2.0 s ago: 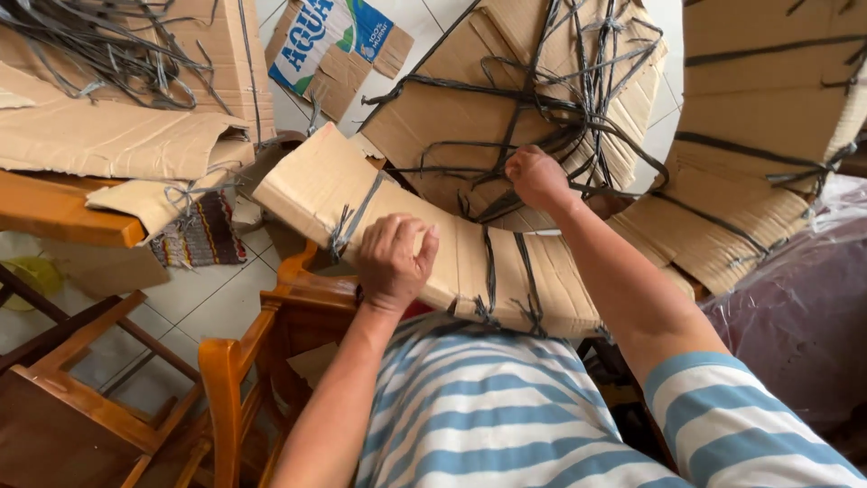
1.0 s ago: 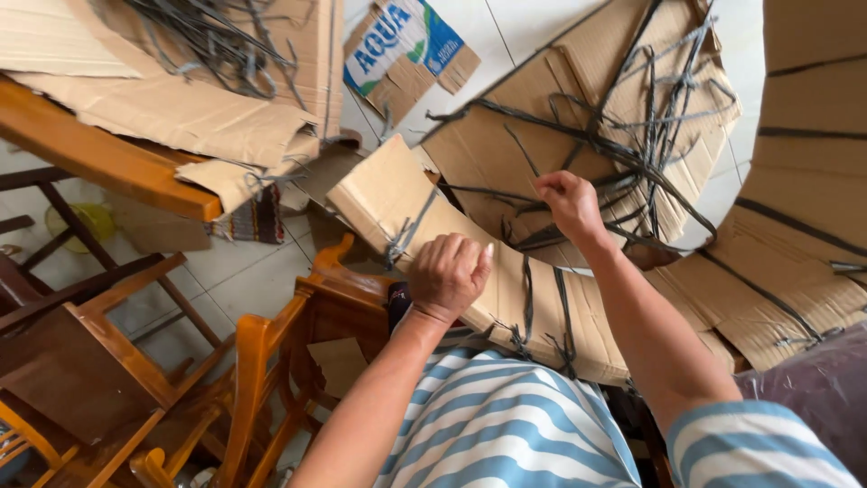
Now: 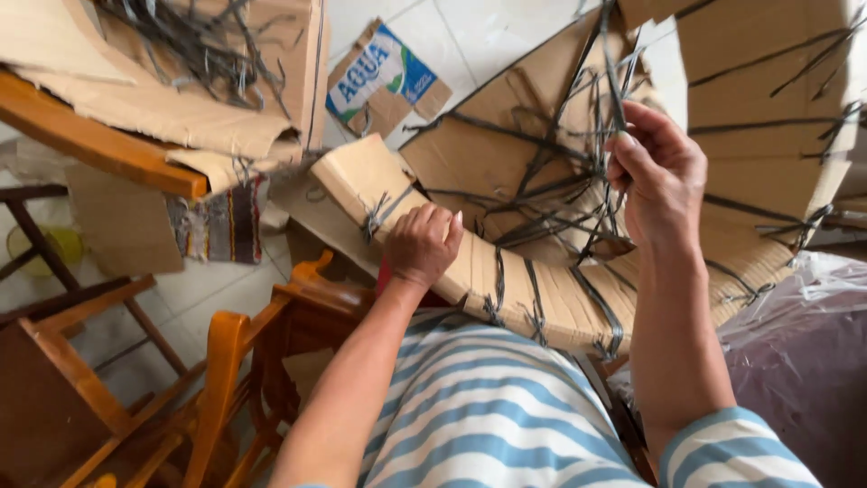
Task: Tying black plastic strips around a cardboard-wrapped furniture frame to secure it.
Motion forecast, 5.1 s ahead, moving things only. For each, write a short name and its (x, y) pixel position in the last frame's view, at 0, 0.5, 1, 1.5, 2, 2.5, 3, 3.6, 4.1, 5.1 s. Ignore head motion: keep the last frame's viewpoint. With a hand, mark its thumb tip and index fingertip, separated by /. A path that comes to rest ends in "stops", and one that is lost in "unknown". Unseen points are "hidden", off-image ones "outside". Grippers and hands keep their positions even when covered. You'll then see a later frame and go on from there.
black plastic strip: (619, 122) (474, 191) (448, 215) (447, 214) (445, 206) (441, 202) (421, 233) (416, 237) (409, 239) (393, 250)
left hand: (455, 214)/(444, 227) (394, 281)/(397, 288) (401, 257)/(410, 258) (387, 247)/(401, 247) (365, 247)/(384, 241) (383, 259)/(389, 263) (416, 241)/(419, 233) (421, 250)/(420, 254) (402, 240)/(403, 259) (380, 230)/(386, 245)
right hand: (616, 133)/(624, 106) (486, 196)/(479, 189) (451, 215)/(443, 218) (447, 214)/(439, 218) (451, 199)/(450, 208) (465, 196)/(464, 210) (432, 259)/(443, 258) (421, 247)/(424, 249) (416, 233)/(419, 232) (401, 251)/(398, 249)

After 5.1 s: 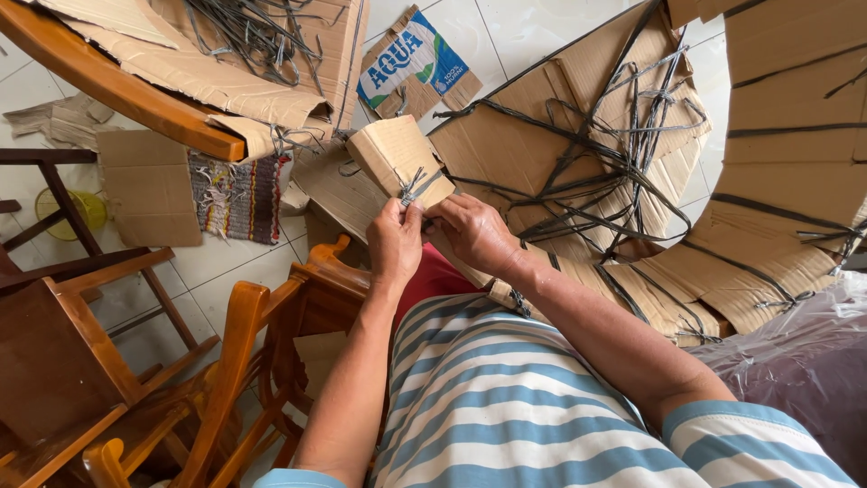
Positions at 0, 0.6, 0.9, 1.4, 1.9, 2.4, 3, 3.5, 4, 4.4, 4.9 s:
black plastic strip: (427, 221) (425, 221) (431, 230) (433, 226) (428, 215) (429, 216) (422, 220) (432, 214) (441, 205) (434, 214) (433, 215)
left hand: (415, 200)/(418, 217) (418, 203)/(418, 207) (409, 205)/(407, 199) (435, 234)/(427, 226) (419, 229)/(416, 232) (409, 238)/(406, 248) (410, 235)/(410, 247) (408, 239)/(404, 251) (423, 207)/(431, 213) (437, 217)/(437, 215) (436, 217)/(437, 215)
right hand: (434, 223)/(432, 219) (437, 229)/(439, 232) (439, 227)/(440, 231) (436, 222)/(435, 225) (429, 206)/(442, 204) (446, 196)/(453, 204) (419, 204)/(429, 207) (461, 187)/(463, 197) (455, 188)/(464, 198) (428, 204)/(437, 213) (430, 202)/(433, 210)

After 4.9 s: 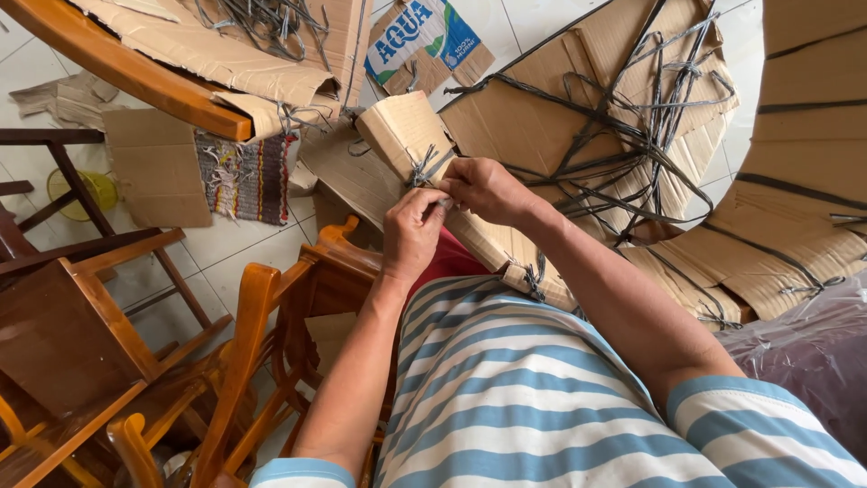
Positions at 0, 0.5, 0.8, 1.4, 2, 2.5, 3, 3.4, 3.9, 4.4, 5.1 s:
black plastic strip: (446, 198) (430, 188) (432, 189) (437, 188) (436, 185) (431, 190) (431, 191) (436, 191) (437, 195) stops
left hand: (449, 200)/(450, 198) (432, 194)/(422, 179) (442, 203)/(419, 172) (439, 191)/(440, 184) (440, 206)/(421, 166) (440, 212)/(421, 168) (432, 207)/(425, 170) (431, 202)/(434, 199) (437, 202)/(437, 199) (431, 205)/(433, 210) (423, 215)/(426, 219)

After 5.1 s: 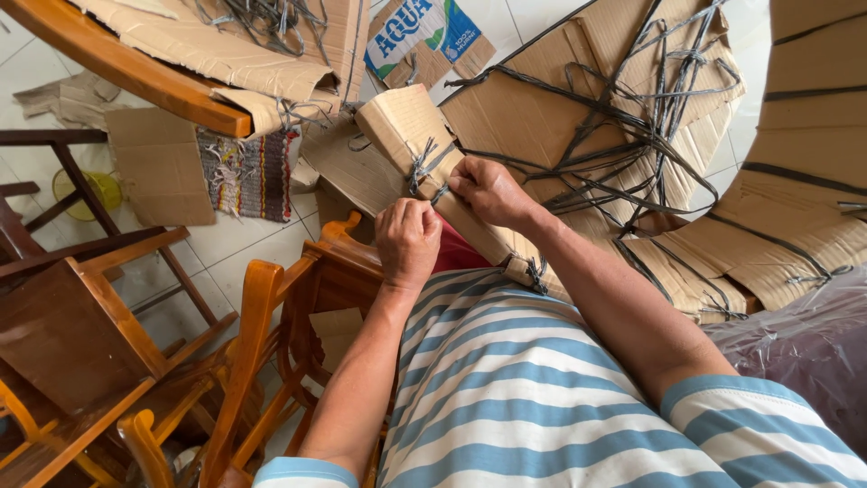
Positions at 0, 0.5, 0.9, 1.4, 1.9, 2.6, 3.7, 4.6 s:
black plastic strip: (439, 195) (447, 184) (453, 176) stops
thin black plastic strip: hidden hidden hidden hidden (631, 148) (582, 110) (531, 213) (540, 176)
left hand: (424, 209)/(427, 213) (515, 171)/(504, 156) (506, 173)/(495, 164) (507, 169)/(500, 165) (508, 169)/(501, 166) (561, 134)/(555, 155) (531, 163)/(544, 161) (534, 206)/(523, 200)
right hand: (450, 184)/(451, 187) (484, 192)/(478, 191) (589, 200)/(584, 199) (616, 164)/(624, 175) (625, 140)/(613, 146) (532, 189)/(542, 195) (541, 232)/(532, 229) (558, 181)/(547, 185)

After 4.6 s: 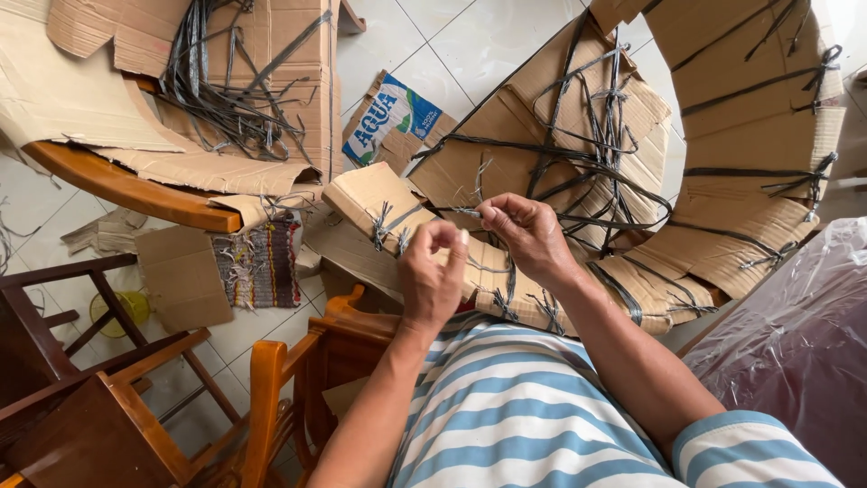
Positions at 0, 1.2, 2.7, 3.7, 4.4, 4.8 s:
thin black plastic strip: (467, 210) (445, 210) (435, 226) (448, 237) (447, 238) (437, 241)
left hand: (463, 235)/(457, 232) (391, 210)/(404, 190) (418, 215)/(413, 245) (438, 250)/(428, 262) (419, 229)/(432, 229) (410, 227)/(407, 243)
right hand: (481, 211)/(476, 217) (457, 206)/(457, 224) (449, 215)/(450, 232) (459, 226)/(463, 234) (459, 232)/(465, 245) (453, 241)/(459, 246)

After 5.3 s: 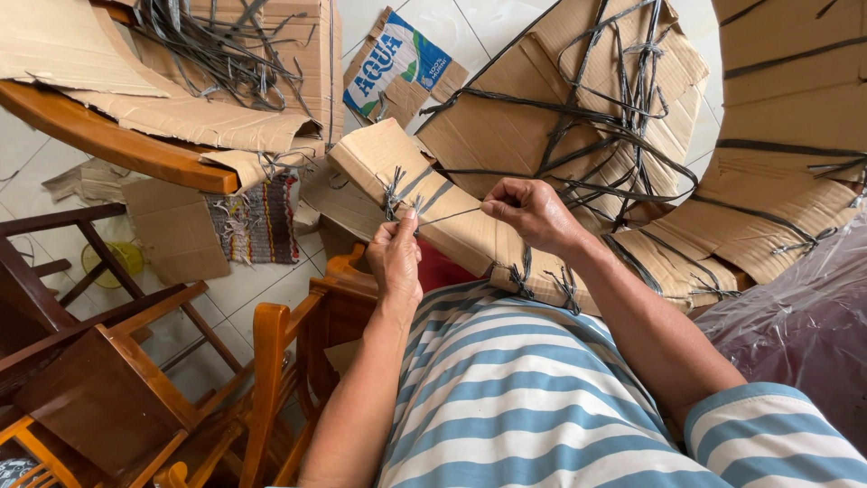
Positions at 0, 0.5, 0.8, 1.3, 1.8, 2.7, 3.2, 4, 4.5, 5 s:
thin black plastic strip: (452, 214) (519, 179) (506, 201) (486, 200) (502, 198) (488, 227) (460, 228) (452, 233) (458, 228) (447, 223)
left hand: (414, 211)/(410, 228) (404, 233)/(413, 241) (437, 250)/(437, 252) (448, 255)/(440, 250) (450, 262)/(437, 244) (446, 251)/(454, 260) (464, 261)/(463, 247) (447, 233)/(449, 236) (457, 226)/(455, 239) (459, 232)/(459, 244)
right hand: (482, 208)/(485, 210) (535, 166)/(537, 170) (504, 184)/(504, 187) (483, 198)/(481, 199) (497, 180)/(501, 184) (502, 211)/(510, 225) (458, 261)/(471, 262) (456, 232)/(458, 229) (464, 212)/(466, 213) (439, 182)/(444, 192)

